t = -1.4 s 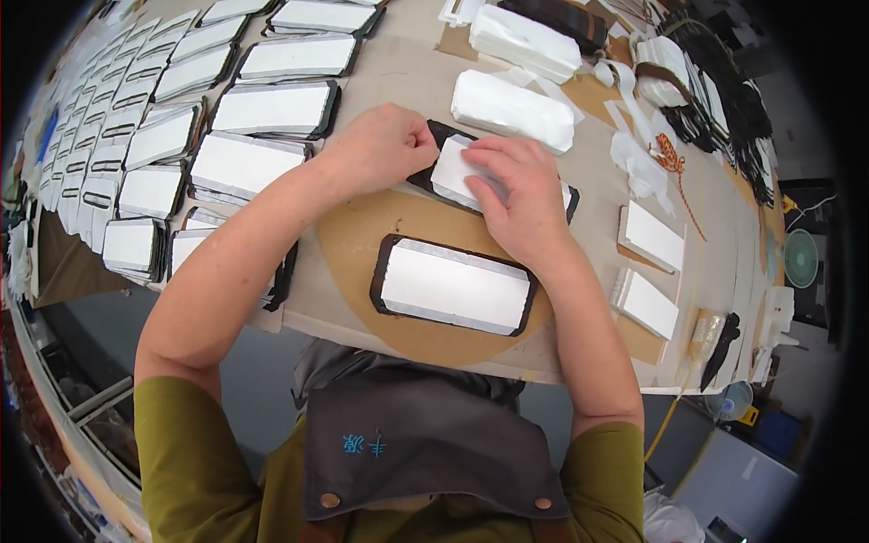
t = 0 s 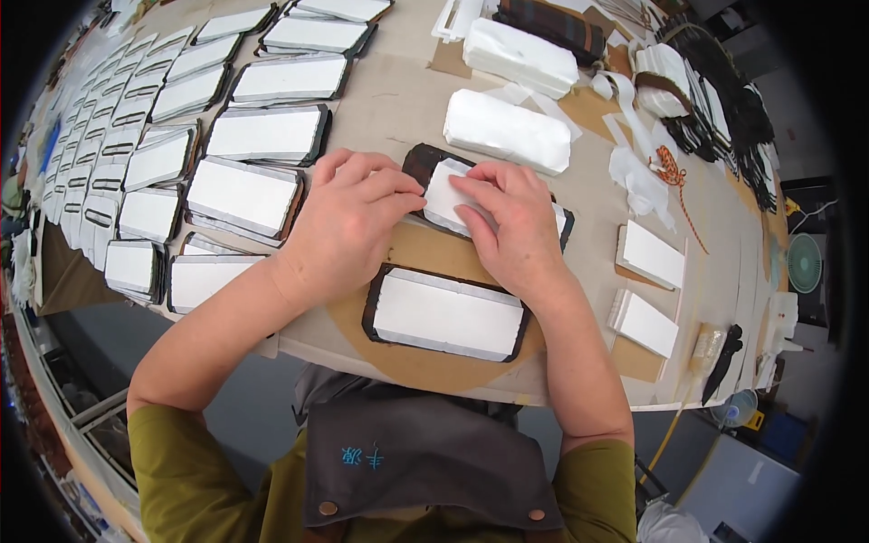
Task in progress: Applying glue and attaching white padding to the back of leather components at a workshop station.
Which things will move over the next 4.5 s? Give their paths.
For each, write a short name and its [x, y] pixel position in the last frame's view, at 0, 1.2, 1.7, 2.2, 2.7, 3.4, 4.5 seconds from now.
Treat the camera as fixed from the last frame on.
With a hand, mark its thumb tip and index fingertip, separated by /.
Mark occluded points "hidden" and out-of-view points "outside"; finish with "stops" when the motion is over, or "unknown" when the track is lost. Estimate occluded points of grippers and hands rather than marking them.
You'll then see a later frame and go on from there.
plaid panel with white padding: [489, 200] [502, 211] [488, 206] [492, 204] [494, 186] [220, 100] outside
left hand: [379, 214]/[415, 200] [455, 205]/[468, 189] [496, 237]/[531, 216] [533, 262]/[541, 214] [522, 229]/[528, 179] [199, 79]/[216, 70] outside
right hand: [469, 211]/[460, 184] [553, 233]/[550, 216] [553, 228]/[556, 215] [550, 230]/[566, 238] [591, 202]/[561, 206] [568, 205]/[562, 200] [572, 215]/[572, 213]

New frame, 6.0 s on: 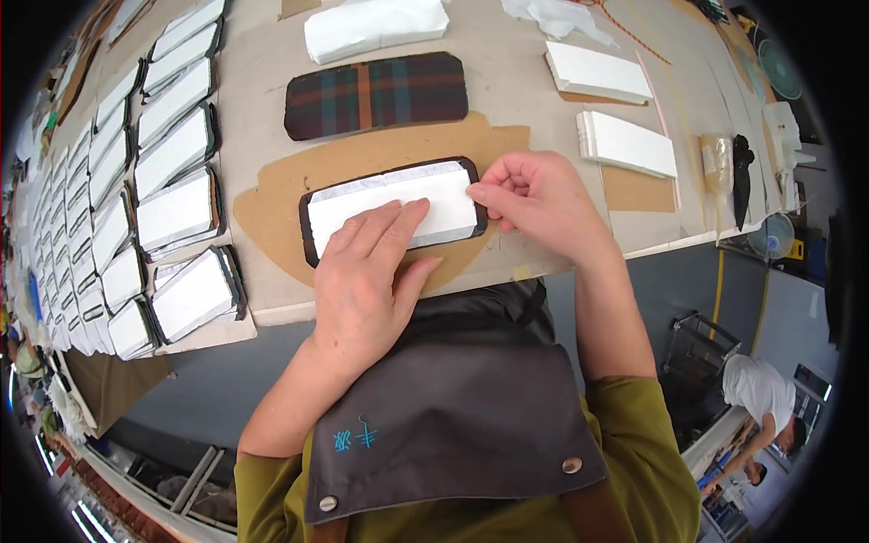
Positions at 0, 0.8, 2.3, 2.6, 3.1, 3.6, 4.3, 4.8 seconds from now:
plaid panel with white padding: [392, 210] [390, 214] [183, 59] stops
left hand: [422, 262]/[421, 206] [431, 245]/[407, 216] [172, 80]/[181, 64] [268, 103]/[272, 73] [390, 265]/[395, 231] [380, 245]/[377, 230] [365, 234]/[364, 223] [366, 242]/[366, 230]
right hand: [474, 190]/[483, 198] [462, 168]/[474, 188] [449, 184]/[446, 178] [451, 171]/[450, 172] [464, 185]/[454, 173] [474, 142]/[464, 130] [445, 153]/[449, 139] [454, 147]/[452, 138]

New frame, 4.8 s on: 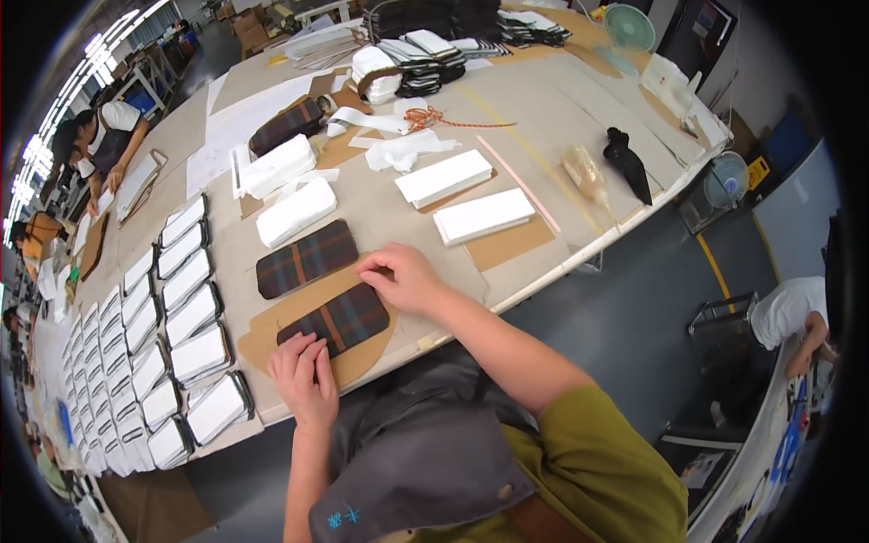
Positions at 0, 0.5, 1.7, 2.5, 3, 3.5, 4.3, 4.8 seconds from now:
left hand: [323, 352]/[320, 344] [287, 348]/[292, 356] [430, 214]/[409, 169] [438, 195]/[420, 165] [490, 214]/[477, 234] [501, 238]/[501, 242] [415, 194]/[419, 177] [279, 220]/[305, 234]
right hand: [363, 277]/[361, 272] [470, 200]/[464, 203] [484, 194]/[458, 159] [529, 153]/[524, 146] [602, 167]/[603, 156] [584, 175]/[589, 166] [466, 223]/[448, 206] [356, 333]/[334, 282]

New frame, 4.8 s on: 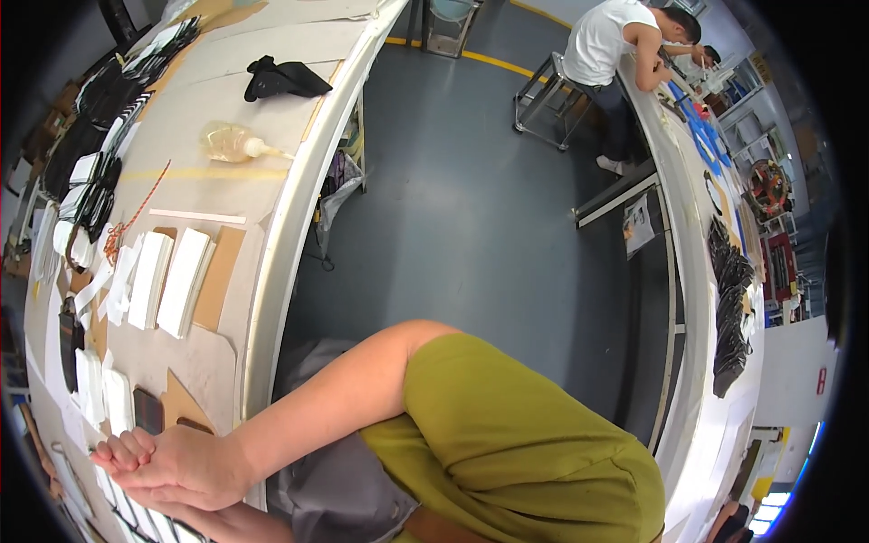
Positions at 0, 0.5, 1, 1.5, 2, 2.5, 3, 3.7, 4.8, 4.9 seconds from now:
translucent glue squeeze bottle: [234, 143] [234, 143] [234, 143] [225, 155] [78, 232] [80, 272] [95, 271] [68, 286] [120, 178] [120, 177]
left hand: [102, 454]/[115, 446] [159, 364]/[175, 330] [89, 367]/[102, 352] [174, 263]/[157, 261] [193, 256]/[167, 266] [190, 257]/[169, 266] [192, 256]/[167, 266] [191, 259]/[169, 268] [175, 277]/[161, 272] [175, 278]/[161, 273]
right hand: [159, 496]/[126, 481] [140, 404]/[100, 355] [210, 198]/[205, 202] [227, 157]/[237, 141] [79, 214]/[82, 209] [84, 273]/[87, 259] [98, 271]/[102, 258] [78, 296]/[78, 277] [121, 180]/[127, 165] [121, 181]/[127, 165]

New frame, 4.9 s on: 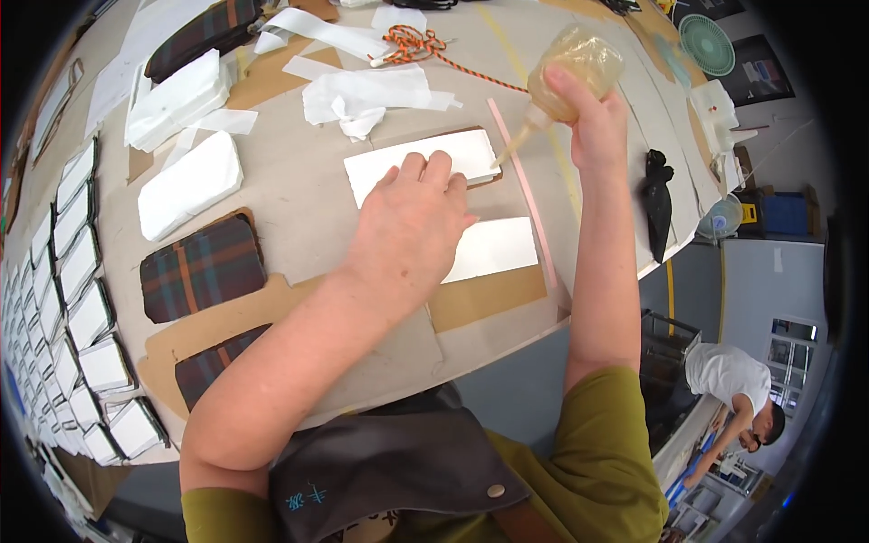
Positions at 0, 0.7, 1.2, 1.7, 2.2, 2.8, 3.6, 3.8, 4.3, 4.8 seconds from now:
translucent glue squeeze bottle: [572, 76] [621, 97] [474, 88] [592, 106] [591, 87] [671, 147] [500, 148] [512, 141] [539, 145] [598, 161]
left hand: [461, 222]/[451, 187] [368, 158]/[384, 117] [258, 208]/[269, 173] [360, 195]/[381, 176] [397, 183]/[409, 172] [468, 280]/[488, 247] [497, 325]/[503, 278] [493, 327]/[503, 279] [498, 323]/[501, 271] [497, 327]/[499, 273]
right hand: [556, 68]/[561, 58] [627, 94]/[607, 55] [422, 111]/[450, 69] [560, 101]/[582, 80] [570, 78]/[577, 67] [684, 155]/[657, 105] [481, 149]/[485, 118] [486, 150]/[489, 119] [505, 153]/[527, 109] [570, 158]/[590, 128]

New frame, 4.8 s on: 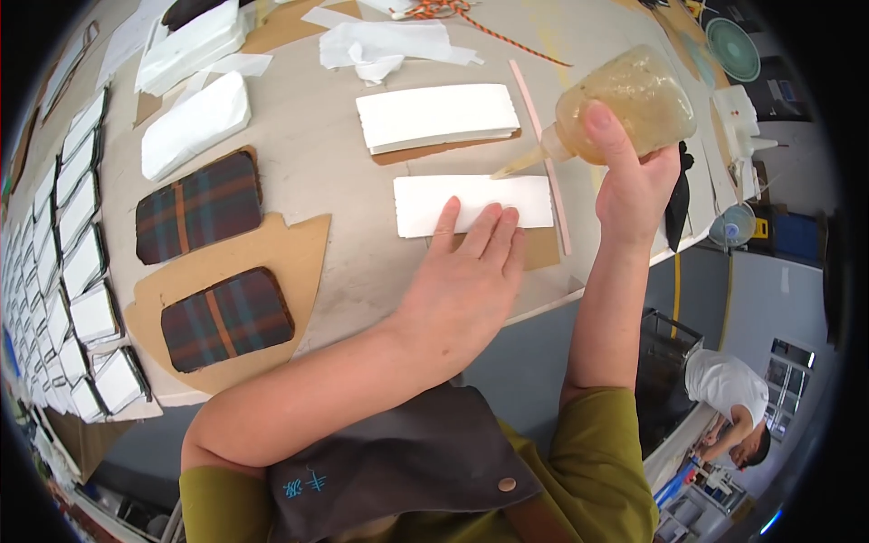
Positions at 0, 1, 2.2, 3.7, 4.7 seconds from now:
translucent glue squeeze bottle: [622, 110] [653, 139] [629, 172] [188, 62] [176, 138]
left hand: [505, 291]/[511, 233] [489, 283]/[503, 221] [390, 178]/[416, 156] [254, 273]/[221, 222] [262, 275]/[229, 221]
right hand: [593, 107]/[614, 85] [644, 135]/[650, 120] [590, 181]/[623, 141] [166, 71]/[197, 39] [160, 151]/[183, 110]

